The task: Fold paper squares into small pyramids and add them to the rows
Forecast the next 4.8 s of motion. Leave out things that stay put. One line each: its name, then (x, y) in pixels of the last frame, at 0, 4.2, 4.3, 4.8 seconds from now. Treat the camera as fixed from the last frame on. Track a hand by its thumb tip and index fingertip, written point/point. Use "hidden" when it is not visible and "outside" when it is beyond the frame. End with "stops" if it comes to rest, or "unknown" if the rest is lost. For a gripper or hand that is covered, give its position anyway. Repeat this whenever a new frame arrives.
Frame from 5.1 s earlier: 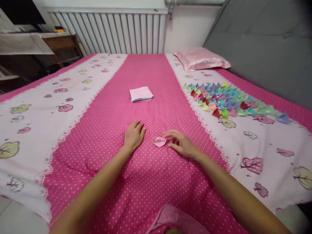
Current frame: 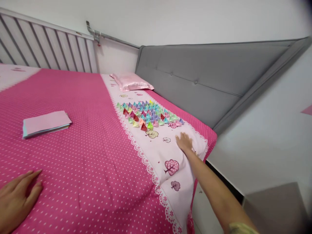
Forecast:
right hand: (177, 136)/(181, 133) (178, 128)/(187, 124) (180, 130)/(188, 126) (148, 186)/(145, 178)

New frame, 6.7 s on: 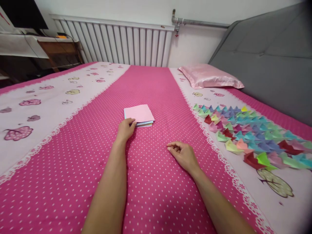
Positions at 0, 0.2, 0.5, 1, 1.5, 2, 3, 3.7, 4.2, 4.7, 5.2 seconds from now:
pink paper square: (139, 114) (139, 114) (139, 113) (141, 114) (140, 115) (140, 114) (188, 143) (188, 138) (180, 147) (181, 144) (176, 161)
left hand: (135, 122)/(136, 121) (134, 120)/(137, 122) (132, 119)/(134, 120) (144, 127)/(140, 122) (141, 125)/(140, 125) (140, 123)/(140, 124) (194, 166)/(191, 164) (184, 154)/(182, 137) (174, 148)/(164, 135) (165, 140)/(167, 136) (161, 136)/(164, 131)

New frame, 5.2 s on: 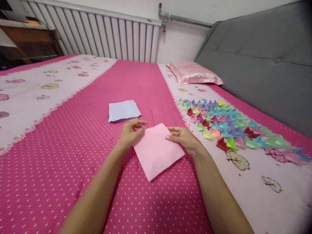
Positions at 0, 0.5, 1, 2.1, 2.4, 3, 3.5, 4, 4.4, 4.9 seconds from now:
pink paper square: (157, 151) (163, 141) (165, 135) (160, 141) (160, 141) (158, 134) (158, 133) (161, 131) (158, 130) (157, 134)
left hand: (143, 129)/(146, 125) (157, 138)/(160, 129) (159, 146)/(160, 134) (145, 136)/(150, 132) (139, 141)/(150, 139) (146, 140)/(148, 139) (148, 133)/(147, 125) (160, 147)/(162, 135) (160, 147)/(158, 133) (159, 147)/(149, 131)
right hand: (165, 137)/(165, 129) (168, 138)/(171, 129) (147, 142)/(148, 130) (171, 135)/(169, 126) (179, 142)/(169, 134) (170, 140)/(168, 136) (168, 136)/(173, 126) (150, 143)/(150, 130) unknown

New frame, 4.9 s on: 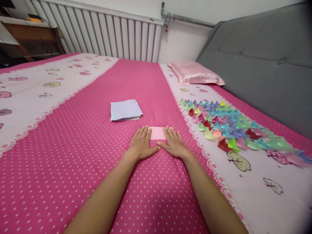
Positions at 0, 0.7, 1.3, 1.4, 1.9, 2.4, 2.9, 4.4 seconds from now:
pink paper square: (158, 133) (159, 127) (152, 134) (153, 136) (158, 135) (156, 134) (158, 131) (164, 137)
left hand: (160, 147)/(150, 130) (147, 130)/(141, 126) (150, 129)/(153, 126) (152, 130)/(154, 127) (155, 130)/(159, 128) (150, 123)/(160, 122) (156, 132)/(161, 129) (161, 130)/(163, 135)
right hand: (157, 142)/(163, 128) (170, 128)/(167, 127) (158, 140)/(152, 138) (160, 137)/(157, 133) (160, 137)/(158, 132) (163, 136)/(160, 135) (161, 136)/(160, 133) (169, 128)/(169, 128)

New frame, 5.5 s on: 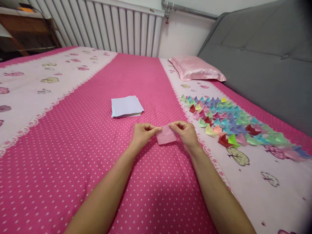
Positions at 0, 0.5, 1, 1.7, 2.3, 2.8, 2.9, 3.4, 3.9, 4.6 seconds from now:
pink paper square: (166, 135) (167, 130) (167, 128) (166, 125) (161, 131) (161, 131) (161, 132) (155, 120) (153, 122) (154, 118)
left hand: (162, 128)/(159, 131) (167, 134)/(165, 134) (168, 134)/(167, 138) (166, 131)/(162, 134) (152, 120)/(163, 128) (152, 121)/(164, 129) (152, 121)/(164, 129) (155, 119)/(160, 124) (151, 122)/(152, 115) (162, 129)/(162, 123)
right hand: (170, 124)/(169, 126) (173, 121)/(174, 123) (172, 121)/(171, 121) (166, 128)/(167, 125) (162, 132)/(164, 117) (163, 132)/(163, 118) (164, 130)/(164, 119) (169, 126)/(166, 126) (165, 131)/(160, 129) (163, 127)/(161, 126)

